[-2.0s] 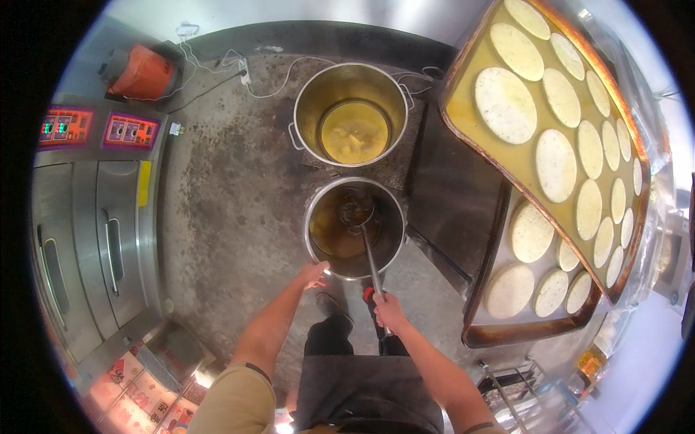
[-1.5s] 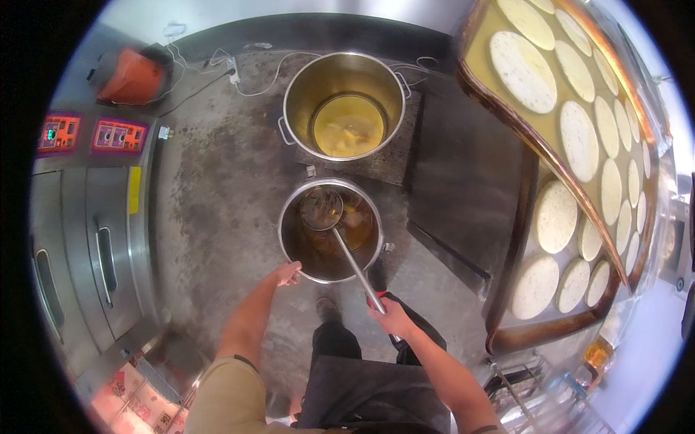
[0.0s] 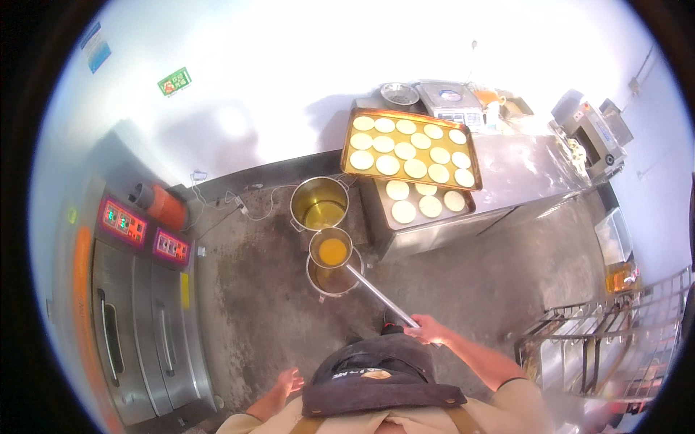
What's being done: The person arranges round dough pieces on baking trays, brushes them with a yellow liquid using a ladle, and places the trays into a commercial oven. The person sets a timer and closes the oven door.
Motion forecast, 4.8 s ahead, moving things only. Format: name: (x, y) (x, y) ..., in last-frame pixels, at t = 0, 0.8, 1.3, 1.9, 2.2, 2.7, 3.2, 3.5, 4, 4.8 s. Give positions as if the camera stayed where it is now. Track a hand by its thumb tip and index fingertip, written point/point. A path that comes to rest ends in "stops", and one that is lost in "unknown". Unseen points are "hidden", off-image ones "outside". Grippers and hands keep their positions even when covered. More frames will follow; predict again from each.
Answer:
long-handled steel ladle: (343, 260) (398, 212) (452, 194) (455, 196) (454, 203) (451, 210) (460, 208) (461, 205) (456, 200) (420, 205)
left hand: (295, 365)/(299, 367) (308, 337)/(309, 339) (322, 307)/(324, 312) (349, 178)/(353, 187) (357, 172)/(360, 178) (357, 176)/(356, 177) (358, 175)/(356, 177) (359, 174)/(357, 176) (356, 175)/(357, 179) (311, 249)/(316, 260)
right hand: (404, 331)/(407, 329) (475, 310)/(473, 307) (506, 279)/(509, 279) (495, 289)/(498, 290) (482, 302)/(485, 304) (465, 309)/(469, 314) (456, 306)/(467, 313) (450, 306)/(462, 310) (447, 312)/(461, 307) (460, 310)/(447, 309)

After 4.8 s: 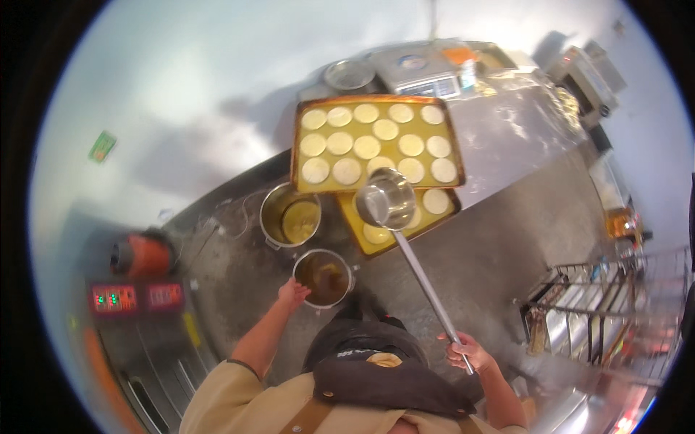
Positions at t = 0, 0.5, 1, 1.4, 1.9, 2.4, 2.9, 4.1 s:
long-handled steel ladle: (394, 225) (323, 280) (327, 275) (319, 256) (255, 297) (278, 300) hidden hidden
small steel oil pot with latches: (323, 279) (323, 279) (320, 278) (323, 278) (326, 306) (321, 367) (325, 415) outside
left hand: (292, 276)/(300, 285) (317, 374)/(324, 376) (332, 308)/(333, 312) (332, 305)/(334, 310) (342, 330)/(343, 334) (346, 377)/(350, 379) (351, 418)/(355, 419) outside
right hand: (452, 345)/(440, 338) (378, 318)/(375, 315) (394, 304)/(391, 297) (388, 301)/(384, 289) (324, 254)/(323, 253) (314, 212)/(314, 213) (317, 375)/(319, 368) outside

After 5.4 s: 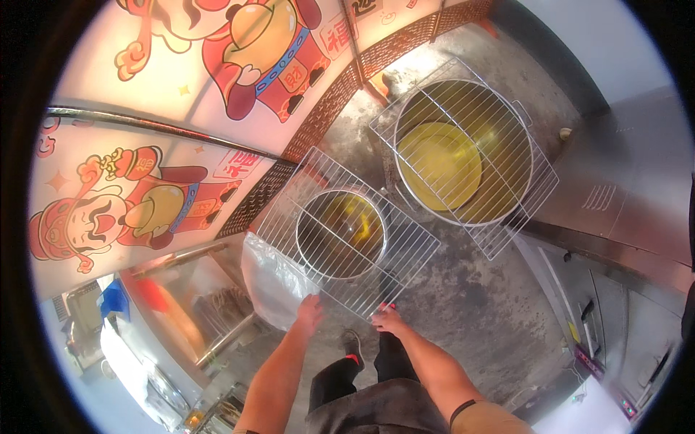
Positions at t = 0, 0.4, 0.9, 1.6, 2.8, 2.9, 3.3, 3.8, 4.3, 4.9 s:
left hand: (313, 298)/(312, 295) (313, 299)/(314, 302) (354, 348)/(351, 346) (624, 408)/(636, 401) (558, 347)/(560, 340) (558, 355)/(561, 347) outside outside outside outside
right hand: (371, 314)/(370, 310) (417, 334)/(414, 334) (405, 432)/(404, 431) (613, 418)/(620, 415) (514, 423)/(523, 414) outside outside outside outside outside

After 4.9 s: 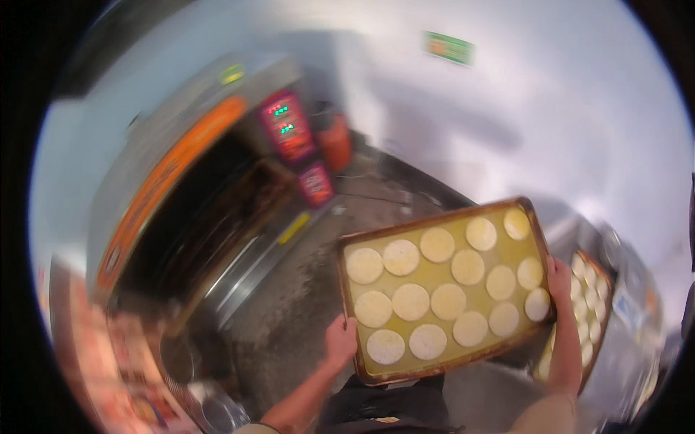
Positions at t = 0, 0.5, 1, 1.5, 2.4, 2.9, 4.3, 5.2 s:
baking tray with dough rounds: (447, 291) (252, 299) (196, 289) (186, 285) (169, 272) (160, 240) hidden hidden
baking tray with dough rounds: (586, 315) (586, 315) (586, 315) (586, 315) (586, 315) (586, 315) (586, 315) (576, 327)
left hand: (352, 320)/(352, 324) (244, 376)/(251, 379) (233, 361)/(235, 357) (234, 333)/(234, 330) (242, 318)/(244, 323) (356, 408)/(362, 414) (283, 362)/(283, 368) (574, 250)/(573, 243)
right hand: (550, 257)/(551, 268) (314, 195)/(328, 197) (198, 215)/(204, 208) (180, 231)/(178, 222) (198, 272)/(199, 268) (179, 235)/(181, 230) (424, 364)/(431, 365) (537, 388)/(523, 391)

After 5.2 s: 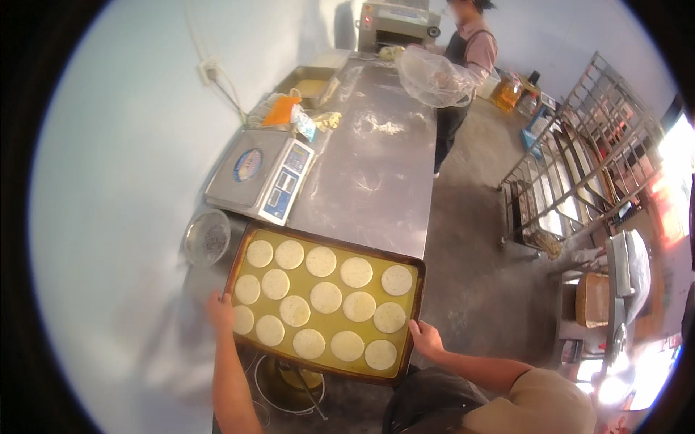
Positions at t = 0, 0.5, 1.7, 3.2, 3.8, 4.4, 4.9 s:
baking tray with dough rounds: (323, 303) (318, 310) outside hidden hidden hidden hidden
left hand: (224, 295)/(217, 294) (232, 308)/(231, 312) outside unknown
right hand: (411, 321)/(416, 332) (425, 317)/(427, 325) outside/(383, 428) outside outside unknown

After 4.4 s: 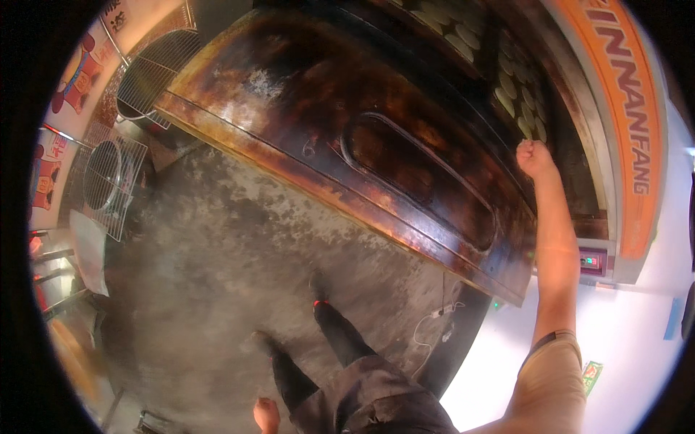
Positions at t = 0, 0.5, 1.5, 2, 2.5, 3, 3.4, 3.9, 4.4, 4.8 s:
baking tray with dough rounds: (519, 92) (521, 92) (517, 123) hidden hidden hidden hidden hidden hidden hidden
steel oven door with bar handle: (364, 157) (364, 157) (369, 170) (403, 160) (457, 131) (478, 147) (494, 147) stops
lime-green digital timer: (650, 231) (650, 231) (650, 231) (650, 231) (650, 231) (650, 231) (648, 226) (642, 218) stops
left hand: (270, 400)/(269, 401) (286, 381)/(284, 381) (316, 211)/(317, 184) (362, 177)/(363, 159) (426, 104)/(427, 72) (419, 94)/(446, 46) (351, 222)/(370, 177) (343, 268)/(339, 245) (350, 293)/(344, 279) (336, 307)/(331, 302)
right hand: (526, 138)/(528, 141) (529, 131)/(526, 136) (389, 245)/(399, 228) (451, 240)/(463, 236) (522, 187)/(535, 179) (594, 252)/(608, 235) (646, 226)/(654, 214) (640, 223)/(642, 207) stops

